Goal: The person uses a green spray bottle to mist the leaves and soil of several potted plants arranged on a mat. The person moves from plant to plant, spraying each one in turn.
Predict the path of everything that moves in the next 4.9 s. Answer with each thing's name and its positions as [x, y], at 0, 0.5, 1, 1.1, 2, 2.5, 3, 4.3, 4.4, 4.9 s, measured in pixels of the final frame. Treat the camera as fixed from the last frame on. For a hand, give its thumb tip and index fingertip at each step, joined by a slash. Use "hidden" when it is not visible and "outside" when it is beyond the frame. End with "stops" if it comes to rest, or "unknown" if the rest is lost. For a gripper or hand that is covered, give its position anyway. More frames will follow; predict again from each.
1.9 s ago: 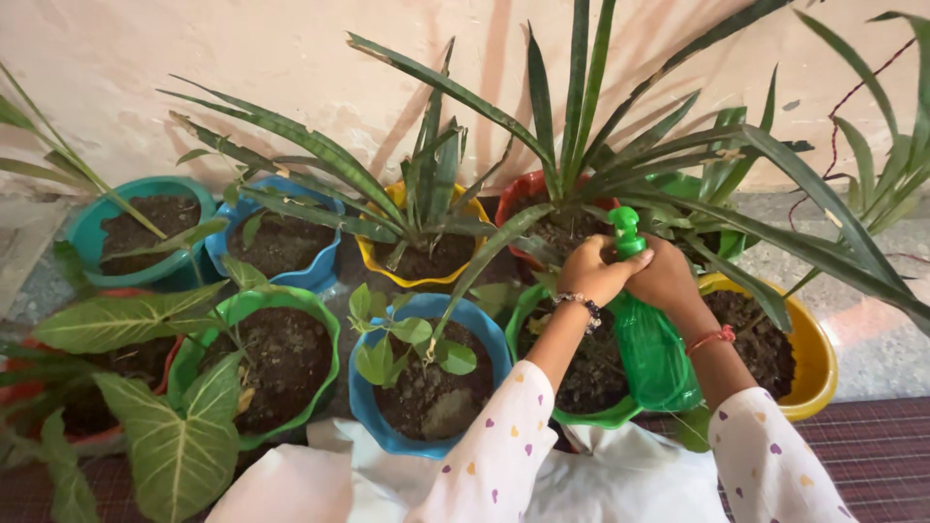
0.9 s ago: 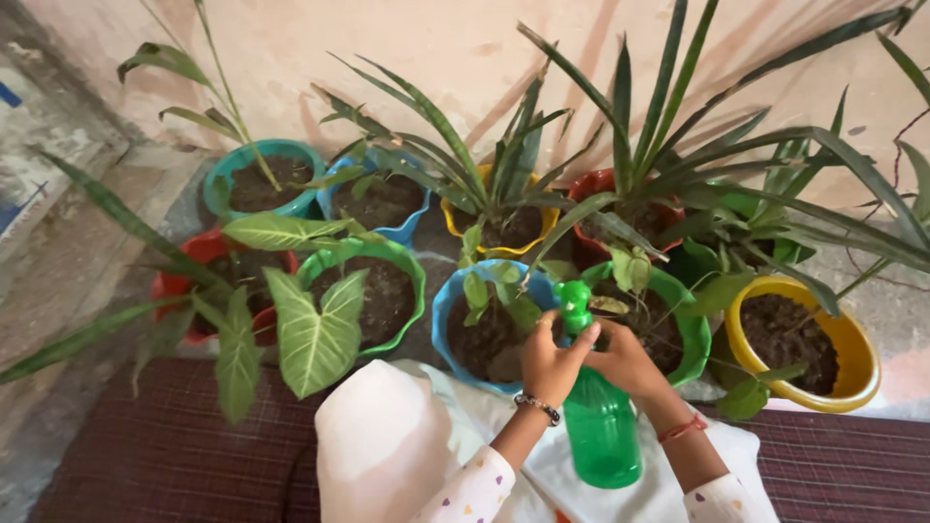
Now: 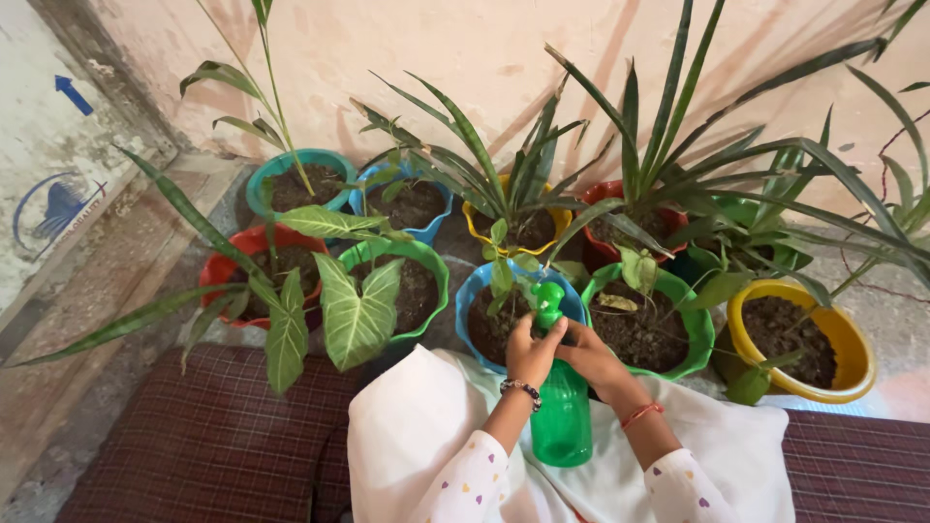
green spray bottle: [558, 386] [552, 370] [542, 383] [542, 394] [558, 426] [567, 419] [573, 373] [569, 418] [568, 421] [560, 420]
left hand: [565, 321]/[543, 312] [549, 310]/[534, 305] [532, 323]/[520, 317] [530, 333]/[522, 332] [561, 362]/[546, 355] [585, 366]/[566, 346] [572, 325]/[564, 308] [582, 354]/[561, 350] [580, 355]/[557, 357] [571, 350]/[549, 347]
right hand: [548, 347]/[543, 327] [536, 337]/[533, 312] [519, 350]/[515, 334] [515, 355]/[514, 342] [551, 399]/[551, 374] [573, 399]/[577, 372] [564, 344]/[561, 323] [575, 387]/[573, 371] [573, 390]/[572, 375] [566, 398]/[562, 377]

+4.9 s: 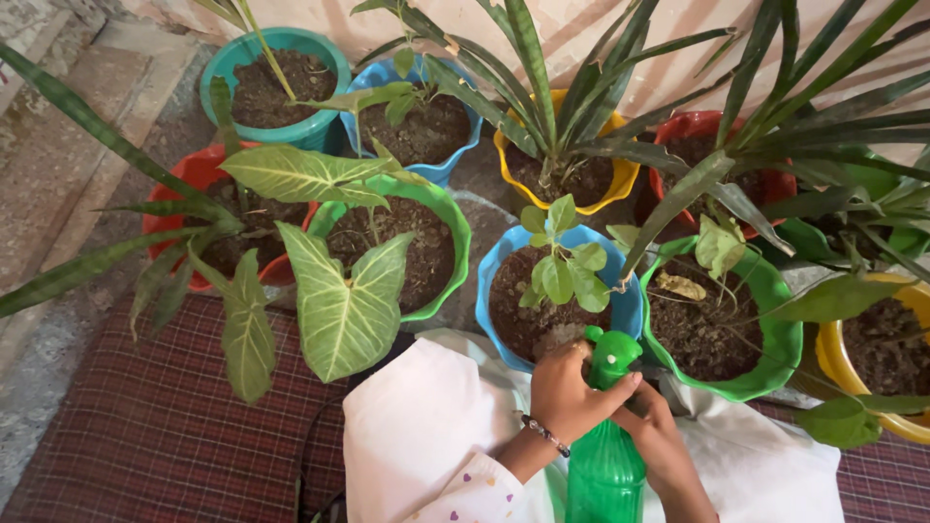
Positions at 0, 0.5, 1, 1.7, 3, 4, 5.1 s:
green spray bottle: [606, 447] [600, 442] [583, 430] [550, 398] [567, 434] [579, 420] [470, 282]
left hand: [638, 377]/[606, 363] [629, 369]/[600, 352] [597, 347]/[573, 335] [538, 314]/[528, 306] [600, 359]/[573, 338] [585, 347]/[576, 332] [424, 216]/[423, 217]
right hand: [610, 408]/[606, 378] [599, 403]/[599, 369] [575, 389]/[573, 355] [527, 358]/[535, 311] [573, 394]/[577, 359] [573, 383]/[574, 346] [425, 238]/[427, 221]

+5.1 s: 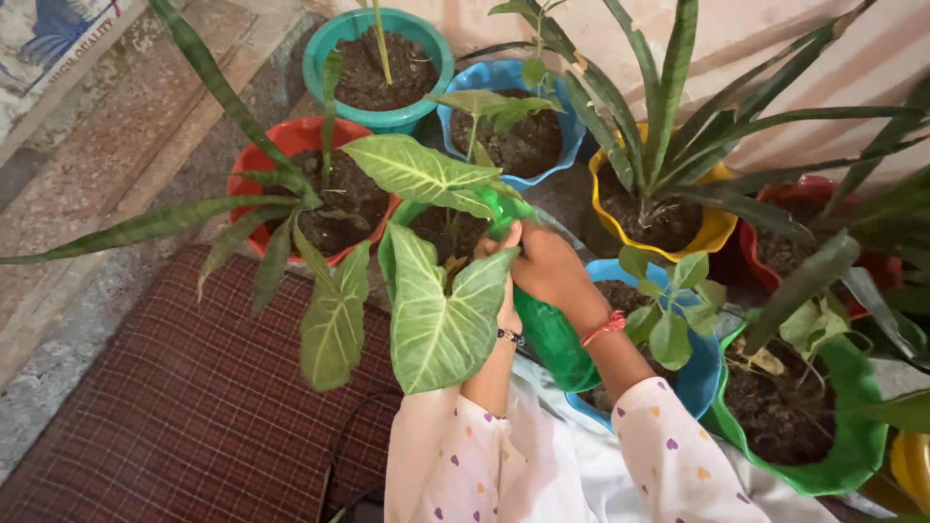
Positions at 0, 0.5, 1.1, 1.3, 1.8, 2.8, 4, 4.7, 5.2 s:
green spray bottle: [542, 308] [544, 323] [554, 340] [556, 346] [558, 350] [564, 360] [520, 336] [551, 344] [569, 374]
left hand: [511, 231]/[507, 231] [514, 239]/[511, 261] [517, 260]/[524, 256] [520, 261]/[527, 259] [522, 266]/[532, 261] [504, 283]/[501, 274] [472, 276]/[465, 258] [504, 301]/[507, 277] [518, 288]/[526, 276]
right hand: [508, 254]/[511, 237] [509, 267]/[515, 246] [516, 287]/[530, 275] [519, 289]/[534, 273] [518, 293]/[535, 282] [505, 319]/[500, 289] [469, 307]/[458, 273] [492, 322]/[476, 285] [529, 326]/[533, 278]

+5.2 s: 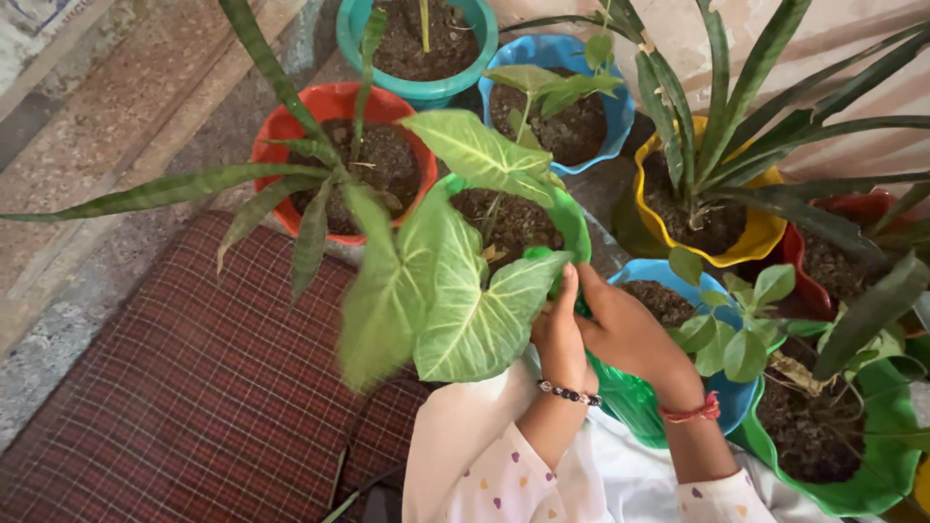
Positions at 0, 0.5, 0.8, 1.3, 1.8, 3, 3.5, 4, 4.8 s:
green spray bottle: [607, 366] [608, 357] [608, 349] [603, 321] [606, 280] [616, 197] [618, 201] [619, 219] [653, 278]
left hand: [565, 273]/[568, 264] [581, 257]/[579, 233] [588, 254]/[594, 240] [584, 225]/[578, 221] [594, 188]/[579, 185] [620, 125]/[610, 116] [623, 132]/[619, 124] [621, 147]/[615, 142] [691, 197]/[675, 204]
right hand: [570, 314]/[577, 266] [573, 310]/[576, 253] [584, 299]/[590, 254] [581, 261]/[581, 227] [584, 221]/[573, 202] [602, 131]/[596, 120] [609, 136]/[613, 121] [612, 154]/[610, 142] [673, 216]/[689, 200]

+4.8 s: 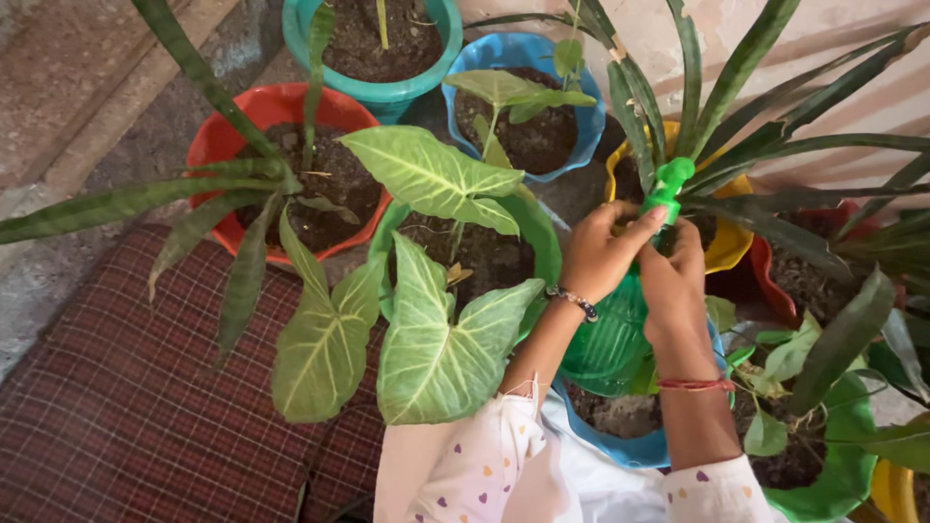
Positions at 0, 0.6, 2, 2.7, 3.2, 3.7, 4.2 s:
green spray bottle: [625, 298] [645, 283] [620, 327] [588, 483] [582, 506] [594, 520] outside
left hand: [659, 216]/[642, 220] [672, 212]/[683, 210] [676, 254]/[651, 252] [603, 394]/[595, 373] [573, 413]/[572, 395] [587, 441]/[580, 418] [618, 473]/[607, 439]
right hand: [641, 233]/[656, 215] [654, 234]/[691, 201] [645, 277]/[656, 247] [582, 419]/[596, 374] [577, 453]/[600, 407] [584, 476]/[609, 434] [598, 484]/[620, 447]

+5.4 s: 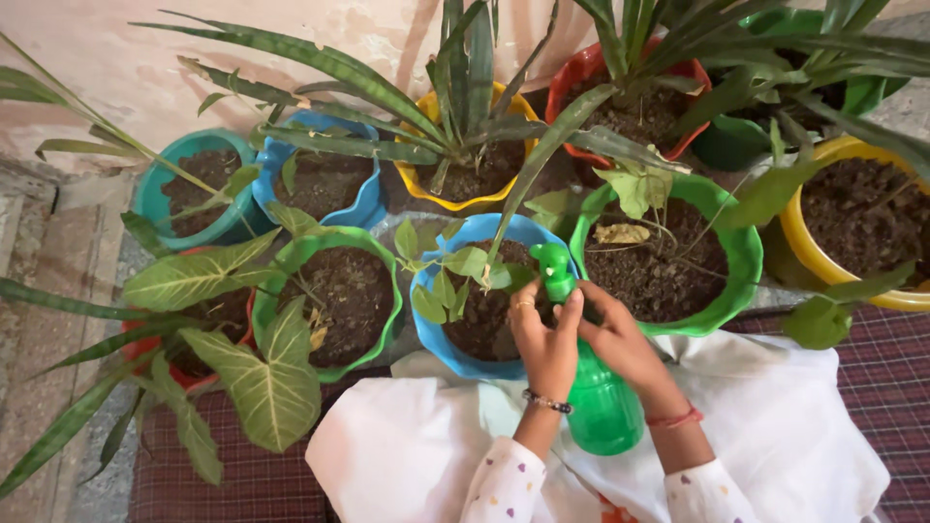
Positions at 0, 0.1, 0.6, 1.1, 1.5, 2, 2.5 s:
green spray bottle: [589, 366] [594, 360] [591, 387] [567, 424] [562, 428] [649, 353] [643, 363]
left hand: [580, 298]/[548, 279] [580, 290]/[547, 277] [579, 317]/[555, 304] [546, 358]/[521, 342] [539, 370]/[515, 351] [660, 295]/[633, 267] [665, 298]/[635, 275]
right hand: [561, 317]/[558, 287] [566, 316]/[558, 291] [564, 338]/[572, 317] [538, 379]/[540, 347] [526, 388]/[534, 350] [627, 306]/[647, 271] [625, 312]/[646, 282]

